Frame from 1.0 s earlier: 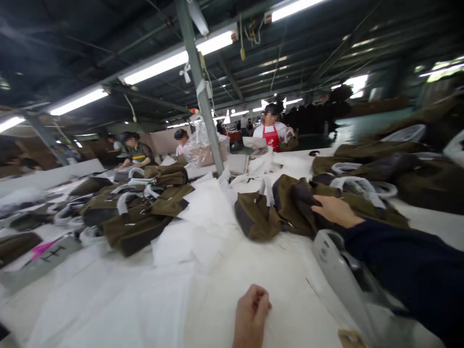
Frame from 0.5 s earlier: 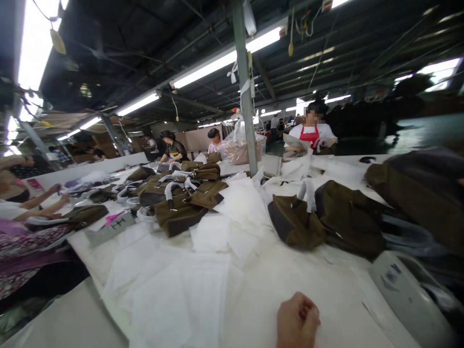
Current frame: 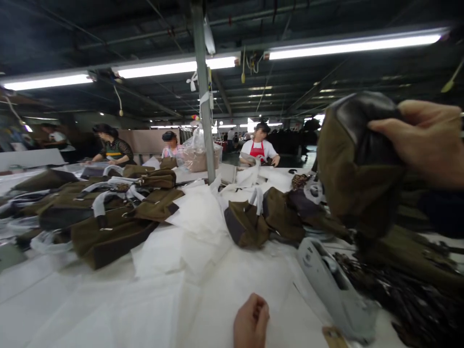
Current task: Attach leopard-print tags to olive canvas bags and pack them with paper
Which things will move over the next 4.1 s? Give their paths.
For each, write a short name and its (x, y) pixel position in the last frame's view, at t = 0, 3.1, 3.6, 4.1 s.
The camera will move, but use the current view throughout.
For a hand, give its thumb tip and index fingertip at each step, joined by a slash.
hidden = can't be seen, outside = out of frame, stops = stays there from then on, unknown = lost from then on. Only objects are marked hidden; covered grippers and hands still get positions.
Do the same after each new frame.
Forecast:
olive canvas bag with dark leather base: (359, 164) (136, 202) stops
olive canvas bag with dark leather base: hidden (317, 200) (279, 174) (182, 107)
right hand: (370, 120)/(372, 142) (327, 209)/(328, 207) unknown

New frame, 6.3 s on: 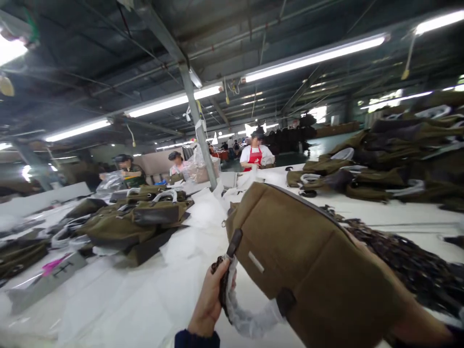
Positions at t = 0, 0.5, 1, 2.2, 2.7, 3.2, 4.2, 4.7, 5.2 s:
olive canvas bag with wrapped handles: (308, 266) (287, 333) (296, 315) (309, 317) stops
leopard-print charm tag with braided strap: (220, 269) (252, 270) (278, 270) stops
left hand: (229, 259)/(233, 271) (274, 271)/(270, 256) (324, 346)/(327, 307) (302, 337)/(313, 325) (325, 280)/(317, 272) (324, 270)/(325, 276) (325, 268)/(324, 267) (330, 289)/(327, 290) (326, 313)/(328, 318)

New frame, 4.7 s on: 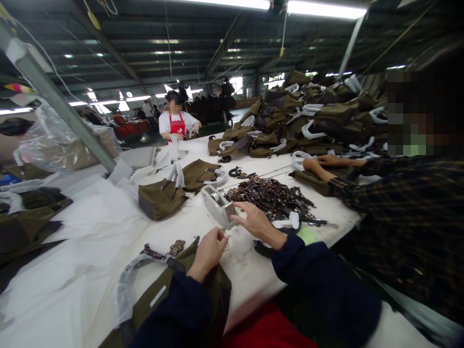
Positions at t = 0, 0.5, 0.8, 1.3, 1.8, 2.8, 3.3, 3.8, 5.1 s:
olive canvas bag with wrapped handles: (178, 300) (178, 300) (178, 300) (178, 300) (178, 300) (172, 331) stops
leopard-print charm tag with braided strap: (176, 247) (176, 247) (176, 247) (176, 247) (176, 247) (176, 247) (178, 253) (171, 280) (159, 288)
left hand: (227, 239)/(226, 241) (224, 260)/(225, 264) (225, 261)/(222, 260) (232, 253)/(227, 262) (239, 276)/(231, 285) (170, 266)/(170, 271) (162, 253)/(162, 259) (164, 297)/(164, 318) (163, 293)/(165, 280)
right hand: (234, 217)/(233, 205) (249, 254)/(244, 245) (251, 263)/(246, 256) (249, 264)/(243, 261) (232, 252)/(228, 256) (193, 256)/(193, 259) (191, 264)/(191, 268) (179, 254)/(181, 254) (178, 257)/(183, 259)

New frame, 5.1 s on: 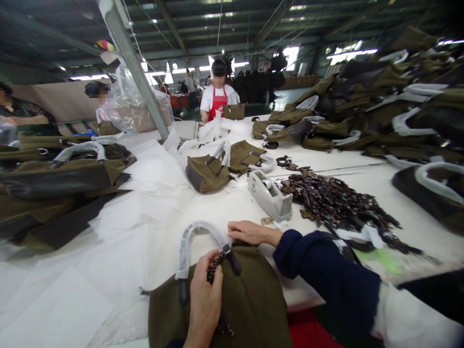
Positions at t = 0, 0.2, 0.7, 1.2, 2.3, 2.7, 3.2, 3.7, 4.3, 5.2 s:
leopard-print charm tag with braided strap: (218, 261) (227, 254) (227, 259) (231, 264) (237, 265) (235, 268) (237, 266) (237, 276) (241, 274) (238, 278)
left hand: (219, 266)/(219, 253) (219, 266)/(222, 254) (228, 265)/(227, 256) (224, 259)/(223, 269) (233, 288)/(236, 281) (233, 292)/(238, 284) (243, 289)/(244, 283) (225, 263)/(230, 267) (225, 263)/(226, 266) (230, 265)/(226, 272)
right hand: (230, 236)/(233, 238) (231, 234)/(237, 238) (235, 251)/(241, 257) (244, 251)/(247, 258) (256, 263)/(259, 267) (256, 263)/(255, 265) (249, 262)/(247, 265) (242, 261)/(241, 265) (238, 266)/(236, 271) (235, 266)/(238, 270)

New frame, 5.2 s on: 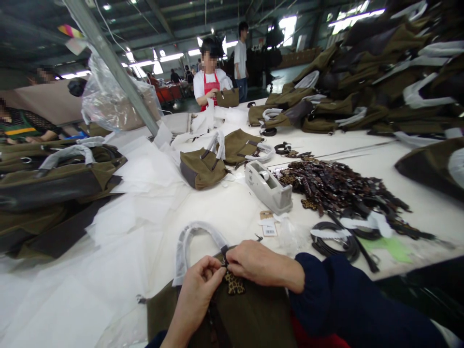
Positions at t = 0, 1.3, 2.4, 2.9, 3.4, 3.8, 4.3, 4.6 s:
leopard-print charm tag with braided strap: (233, 282) (229, 279) (234, 266) (237, 266) (240, 271) stops
left hand: (226, 267)/(223, 273) (227, 261)/(233, 264) (226, 253)/(231, 251) (217, 256)/(213, 264) (228, 259)/(225, 257) (228, 255)/(230, 254) (231, 256)/(232, 258) (231, 256)/(232, 261)
right hand: (231, 267)/(235, 271) (227, 269)/(225, 273) (231, 255)/(234, 255) (244, 251)/(240, 250) (234, 253)/(240, 256) (236, 252)/(235, 251) stops

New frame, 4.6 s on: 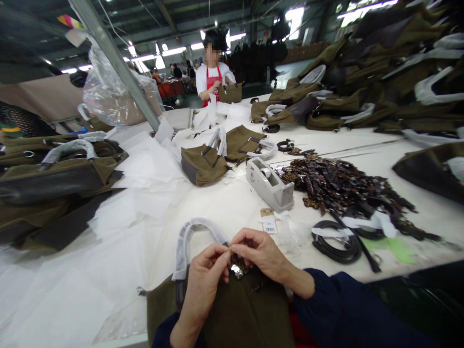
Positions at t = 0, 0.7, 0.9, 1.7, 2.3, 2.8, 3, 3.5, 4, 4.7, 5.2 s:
olive canvas bag with wrapped handles: (221, 309) (221, 309) (221, 309) (221, 309) (221, 309) (221, 309) (221, 309) (221, 309) (221, 309) (214, 300) (195, 290)
leopard-print charm tag with braided strap: (238, 267) (238, 267) (238, 266) (239, 270) (244, 274) (242, 278) (245, 278) (242, 279) (239, 281) (243, 283) (263, 301)
left hand: (230, 253)/(232, 257) (231, 253)/(232, 259) (232, 254)/(233, 260) (239, 272)/(233, 268) (248, 276)/(242, 270) (241, 272)/(244, 268) (246, 275)/(244, 270) (243, 273)/(244, 278) (239, 277)/(245, 291) (241, 279)/(244, 285) (263, 294)/(258, 296)
right hand: (233, 247)/(233, 248) (233, 248)/(233, 250) (232, 252)/(233, 255) (251, 268)/(250, 266) (250, 285)/(250, 278) (251, 281)/(249, 279) (245, 246)/(241, 234) (236, 256)/(233, 258) (240, 305)/(248, 307) (212, 246)/(223, 242) (244, 217)/(239, 208)

